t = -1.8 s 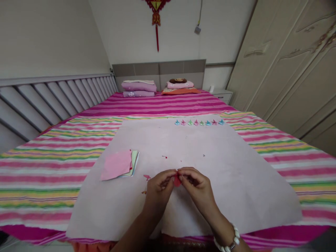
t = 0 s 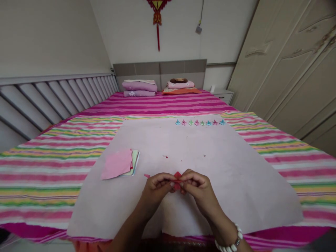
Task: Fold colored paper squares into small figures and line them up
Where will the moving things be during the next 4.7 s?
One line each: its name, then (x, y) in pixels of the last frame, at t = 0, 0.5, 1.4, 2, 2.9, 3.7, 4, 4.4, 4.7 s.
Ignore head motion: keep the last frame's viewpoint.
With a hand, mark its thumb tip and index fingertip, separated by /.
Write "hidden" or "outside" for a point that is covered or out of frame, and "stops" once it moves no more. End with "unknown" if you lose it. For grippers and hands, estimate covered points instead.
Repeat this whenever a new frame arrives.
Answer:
left hand: (176, 182)/(177, 180) (178, 185)/(175, 181) (175, 179)/(172, 171) (176, 184)/(180, 178) (175, 184)/(177, 174) (172, 181)/(176, 180) (172, 181)/(176, 181) (174, 184)/(176, 188) (174, 182)/(175, 188)
right hand: (180, 183)/(180, 181) (180, 184)/(175, 184) (179, 180)/(181, 162) (177, 183)/(181, 162) (178, 182)/(180, 173) (177, 181)/(174, 175) (176, 182)/(173, 180) (177, 184)/(177, 189) (175, 183)/(176, 186)

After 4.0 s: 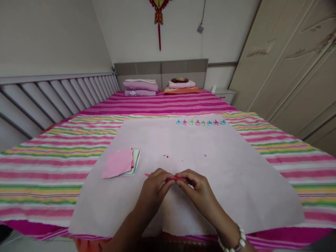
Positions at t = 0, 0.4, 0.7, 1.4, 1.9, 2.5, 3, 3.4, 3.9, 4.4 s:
red origami figure: (176, 178) (176, 184) (176, 182) (177, 175) (174, 170) stops
left hand: (173, 180)/(177, 180) (175, 184)/(177, 188) (175, 181)/(176, 188) (174, 176)/(176, 174) (172, 170)/(173, 169) (170, 170)/(171, 169) (168, 174)/(174, 171) (170, 173)/(176, 171) stops
right hand: (177, 181)/(174, 179) (178, 183)/(177, 189) (176, 182)/(177, 185) (179, 169)/(177, 174) (178, 170)/(175, 170) (178, 169)/(176, 169) (179, 169)/(177, 169) (181, 170)/(176, 170) (181, 171)/(175, 172) (183, 173)/(178, 174)

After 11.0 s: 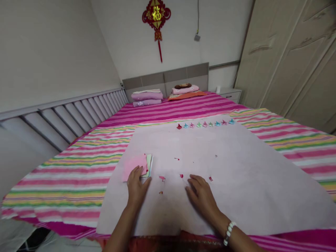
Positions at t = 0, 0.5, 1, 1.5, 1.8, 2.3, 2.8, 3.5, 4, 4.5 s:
light green paper square: (149, 163) (149, 163) (149, 163) (149, 163) (149, 163) (146, 164) (146, 163) (143, 161) (168, 168) (185, 182)
left hand: (148, 176)/(143, 167) (146, 173)/(140, 162) (145, 173)/(139, 162) (141, 175)/(139, 165) (141, 176)/(139, 165) (141, 173)/(139, 165) (141, 173)/(139, 165) (137, 178)/(137, 165) (144, 185)/(143, 167) (178, 176)/(185, 173)
right hand: (189, 186)/(188, 180) (167, 179)/(163, 177) (154, 170)/(149, 170) (154, 169)/(150, 170) (154, 169)/(150, 170) (147, 171)/(147, 172) (146, 170)/(146, 166) (148, 165)/(151, 168) (179, 166)/(182, 170) (192, 181)/(194, 184)

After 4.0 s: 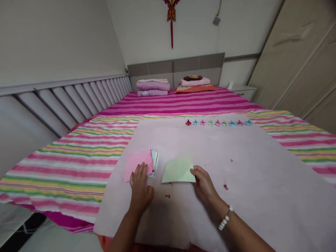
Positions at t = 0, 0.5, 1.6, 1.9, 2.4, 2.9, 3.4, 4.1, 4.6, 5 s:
light green paper square: (178, 171) (204, 195) (211, 188) (208, 189) (204, 187) (203, 184) (213, 195) (215, 200) (218, 205) (213, 192)
left hand: (148, 185)/(149, 165) (192, 183)/(199, 180) (194, 189)/(186, 175) (199, 196)/(199, 185) (206, 203)/(198, 183) (203, 195)/(194, 179) (204, 198)/(197, 182) (203, 195)/(201, 192) (204, 196)/(203, 204) (197, 191)/(197, 199)
right hand: (190, 170)/(193, 174) (211, 193)/(212, 196) (216, 195)/(217, 199) (218, 194)/(211, 186) (219, 205)/(215, 198) (215, 198)/(216, 181) (215, 195)/(211, 188) (212, 192)/(212, 173) (208, 183)/(215, 191) (209, 207)/(204, 190)

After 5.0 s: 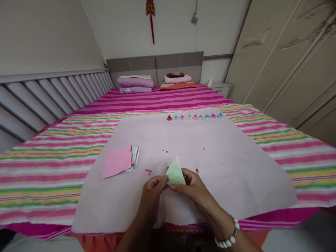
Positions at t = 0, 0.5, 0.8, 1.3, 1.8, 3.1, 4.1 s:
light green paper square: (176, 174) (177, 175) (174, 164) (178, 163) (177, 168) (184, 190) (182, 189)
left hand: (167, 176)/(168, 183) (174, 182)/(172, 190) (170, 171)/(172, 174) (177, 175)/(180, 174) (177, 173)/(178, 180) (180, 189)/(186, 183) (179, 188)/(184, 185)
right hand: (172, 187)/(171, 175) (175, 175)/(182, 181) (182, 172)/(179, 166) (178, 172)/(179, 177) (175, 180)/(177, 187) (180, 178)/(179, 179) (184, 187)/(180, 181)

